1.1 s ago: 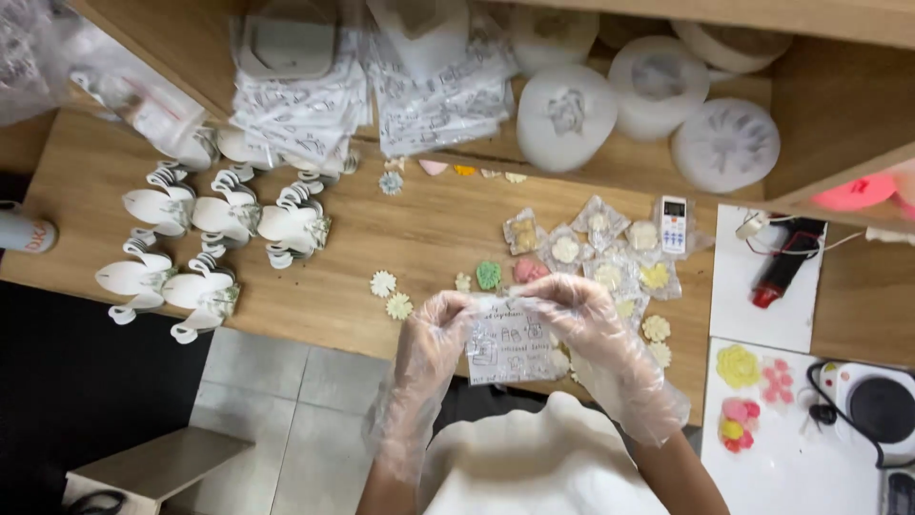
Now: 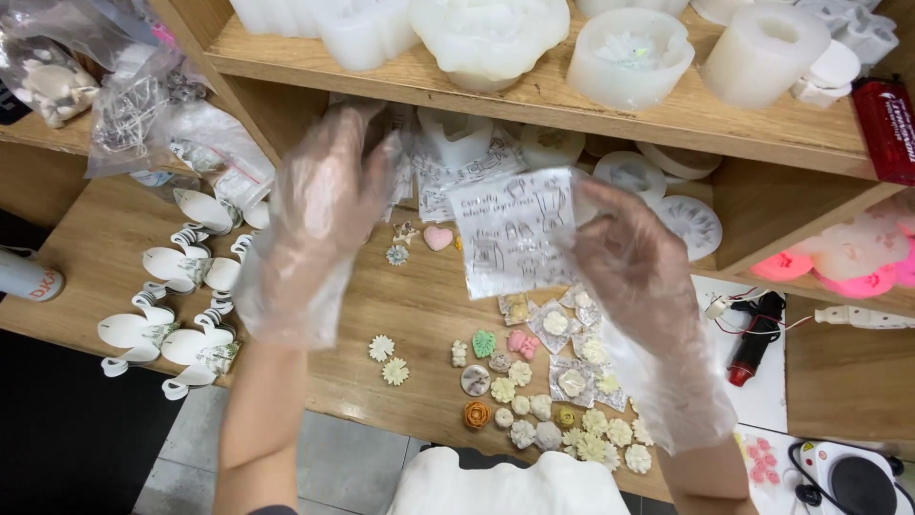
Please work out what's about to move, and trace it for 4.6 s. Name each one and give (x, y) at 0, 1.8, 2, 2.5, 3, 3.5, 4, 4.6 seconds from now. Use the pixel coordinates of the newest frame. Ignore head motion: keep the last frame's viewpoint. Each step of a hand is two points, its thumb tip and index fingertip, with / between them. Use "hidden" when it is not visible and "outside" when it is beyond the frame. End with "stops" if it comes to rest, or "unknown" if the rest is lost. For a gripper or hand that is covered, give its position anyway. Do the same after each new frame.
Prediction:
printed plastic pouch: (513, 308) (513, 308) (513, 308) (513, 308) (513, 308) (530, 281) (543, 278) (582, 249)
left hand: (379, 151)/(379, 131) (369, 172)/(369, 163) (365, 235)/(366, 222) (338, 349)/(334, 350) (373, 418)/(365, 443) (460, 452)/(447, 488) (473, 444)/(456, 462) (549, 356)/(536, 325)
right hand: (569, 244)/(575, 198) (467, 204)/(465, 181) (529, 306)/(518, 275) (552, 349)/(552, 342) (522, 334)/(519, 319) (534, 332)/(509, 309) (529, 312)/(530, 311) (581, 317)/(580, 320)

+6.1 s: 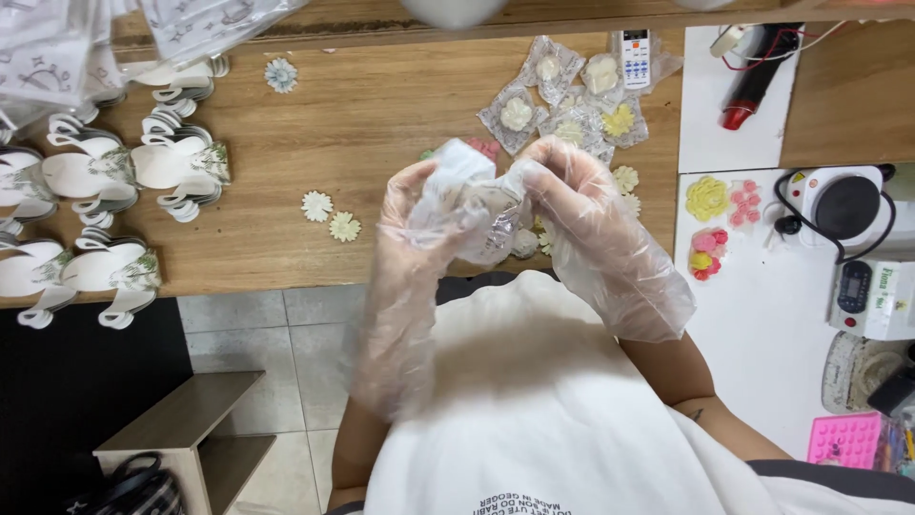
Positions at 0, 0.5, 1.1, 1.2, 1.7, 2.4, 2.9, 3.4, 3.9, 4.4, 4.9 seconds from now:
printed plastic pouch: (479, 212) (484, 207) (495, 237) (495, 234) (486, 234) (460, 225) (414, 166) (411, 187) (453, 215) (422, 214) (305, 212)
tan bear-shaped wax piece: hidden hidden hidden hidden hidden hidden hidden (435, 195) (451, 202) (465, 208) (467, 171)
left hand: (465, 214)/(442, 165) (491, 244)/(488, 206) (488, 251)/(491, 214) (489, 245)/(493, 210) (483, 217)/(490, 195) (453, 206)/(480, 191) (441, 193)/(419, 169) (415, 190)/(413, 166) (419, 201)/(434, 185) (393, 213)/(385, 195) (250, 219)/(279, 204)
right hand: (529, 167)/(524, 173) (532, 147)/(533, 106) (518, 204)/(515, 188) (518, 202)/(518, 185) (535, 187)/(535, 195) (523, 199)/(522, 202) (492, 162)/(504, 113) (489, 174)/(513, 159) (479, 221)/(455, 189) (463, 224)/(439, 200) (498, 149)/(467, 143)

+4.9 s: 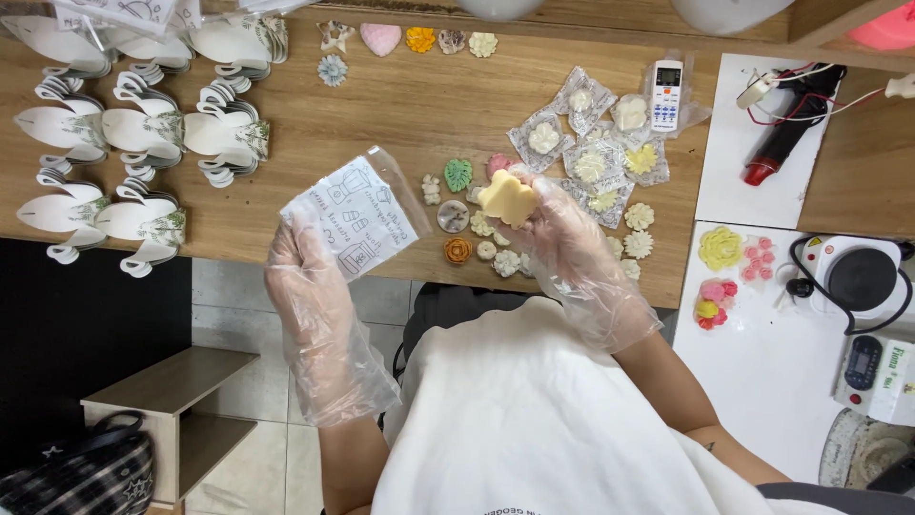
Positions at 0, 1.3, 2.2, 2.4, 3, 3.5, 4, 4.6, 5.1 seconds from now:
printed plastic pouch: (357, 215) (385, 305) (449, 281) (454, 282) (448, 260) (438, 266) (437, 265) (405, 184) (383, 132)
tan bear-shaped wax piece: (508, 197) (436, 156) stops
left hand: (301, 214)/(327, 204) (353, 294)/(365, 289) (460, 287)/(479, 296) (459, 286)/(493, 288) (433, 261)/(403, 225) (418, 265)/(409, 253) (397, 260)/(384, 251) (349, 186)/(328, 176) (296, 121)/(252, 108)
right hand: (539, 181)/(508, 172) (455, 149)/(459, 113) (458, 251)/(459, 247) (455, 255)/(451, 197) (466, 235)/(459, 211) (464, 260)/(445, 213) (464, 240)/(449, 224) (469, 202)/(485, 132) (474, 171)/(459, 153)

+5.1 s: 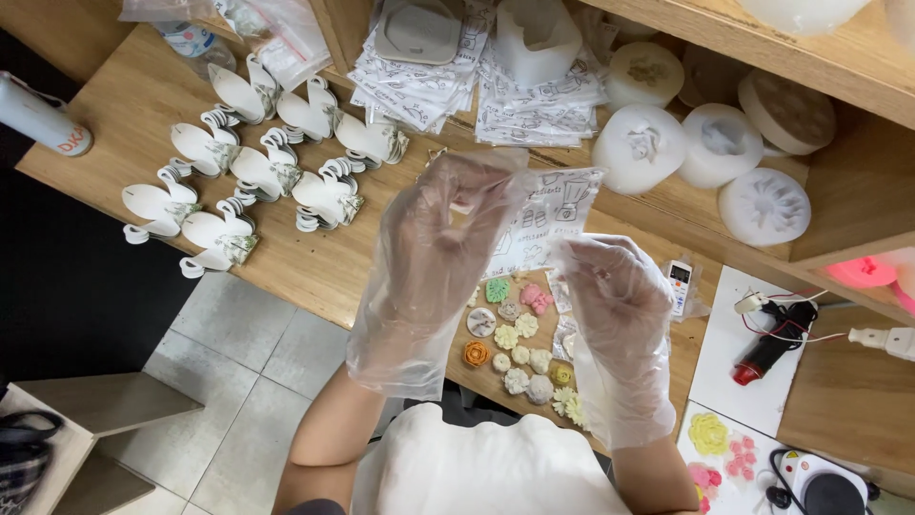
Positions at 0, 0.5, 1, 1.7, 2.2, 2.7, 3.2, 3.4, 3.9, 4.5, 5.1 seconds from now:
printed plastic pouch: (536, 219) (640, 136) (689, 57) (607, 32) hidden hidden hidden hidden hidden hidden hidden
printed plastic pouch: (604, 321) (604, 321) (604, 321) (604, 321) (604, 321) (604, 321) (604, 321) (616, 319) (575, 288) (562, 308) (558, 311)
cream daisy-shaped wax piece: (602, 322) (602, 322) (602, 322) (602, 322) (602, 322) (602, 322) (602, 322) (614, 319) (570, 289) (556, 306) (556, 309)
tall translucent silicone mold: (536, 40) (552, 50) (567, 18) (535, 4) hidden hidden hidden hidden hidden hidden hidden
left hand: (514, 192)/(497, 177) (563, 86)/(542, 15) (583, 47)/(579, 12) outside unknown
right hand: (565, 268)/(563, 252) (676, 207)/(681, 189) (746, 79)/(742, 58) (680, 48)/(691, 41) (690, 108)/(704, 96) (680, 369)/(680, 365) (630, 334)/(631, 344) (635, 332)/(635, 334) (607, 321)/(609, 330) (594, 334)/(593, 339) (603, 312)/(596, 320)

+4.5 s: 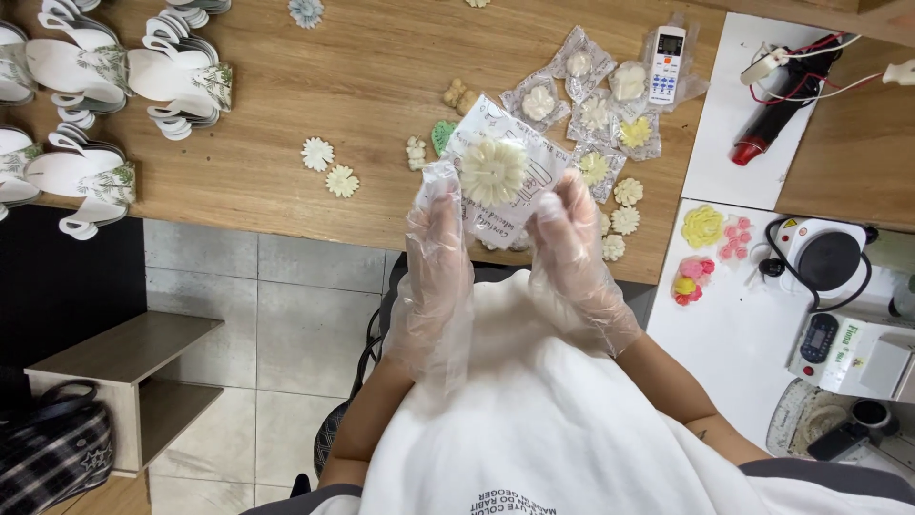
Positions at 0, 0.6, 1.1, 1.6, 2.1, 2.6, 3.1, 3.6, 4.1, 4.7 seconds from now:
printed plastic pouch: (500, 172) (499, 180) (544, 151) (519, 185) (519, 214) (516, 227) (518, 233) (504, 194) (501, 188) (505, 185)
cream daisy-shaped wax piece: (493, 170) (497, 176) (541, 146) hidden hidden hidden hidden hidden hidden hidden
left hand: (444, 199)/(453, 182) (430, 172)/(455, 151) (472, 174)/(467, 145) (502, 190)/(500, 124) (516, 208)/(511, 184) (512, 205)/(506, 196) (499, 192)/(504, 181) (467, 174)/(476, 165) (480, 185)/(492, 178) (463, 184)/(476, 172)
right hand: (545, 200)/(548, 202) (548, 172)/(543, 183) (534, 186)/(549, 180) (577, 176)/(594, 156) (551, 191)/(545, 169) (541, 208)/(546, 190) (544, 186)/(553, 183) (516, 192)/(522, 157) (525, 191)/(534, 179) (513, 180)/(534, 147)

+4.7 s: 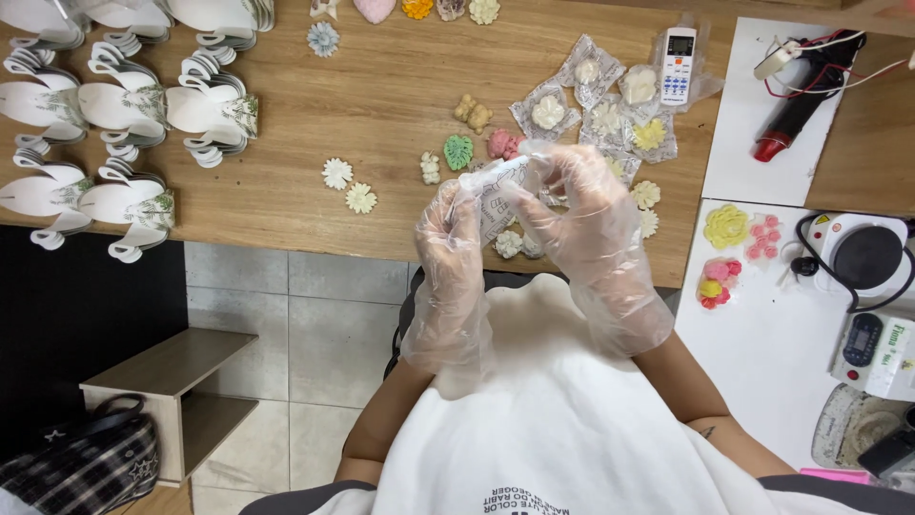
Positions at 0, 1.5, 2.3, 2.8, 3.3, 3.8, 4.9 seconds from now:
printed plastic pouch: (500, 192) (454, 165) (421, 224) (318, 229) (315, 250) (298, 282) (279, 349)
cream daisy-shaped wax piece: hidden (446, 148) (503, 227) (506, 228) (478, 248) (445, 259) (372, 159)
left hand: (466, 193)/(479, 181) (416, 147)/(418, 83) (453, 240)/(372, 163) (294, 229)/(241, 182) (291, 255)/(248, 210) (268, 287)/(231, 246) (241, 365)/(214, 326)
right hand: (511, 186)/(530, 154) (519, 237)/(521, 211) (516, 233)/(493, 212) (509, 266)/(506, 171) (487, 278)/(467, 199) (474, 250)/(432, 211) (365, 153)/(372, 148)

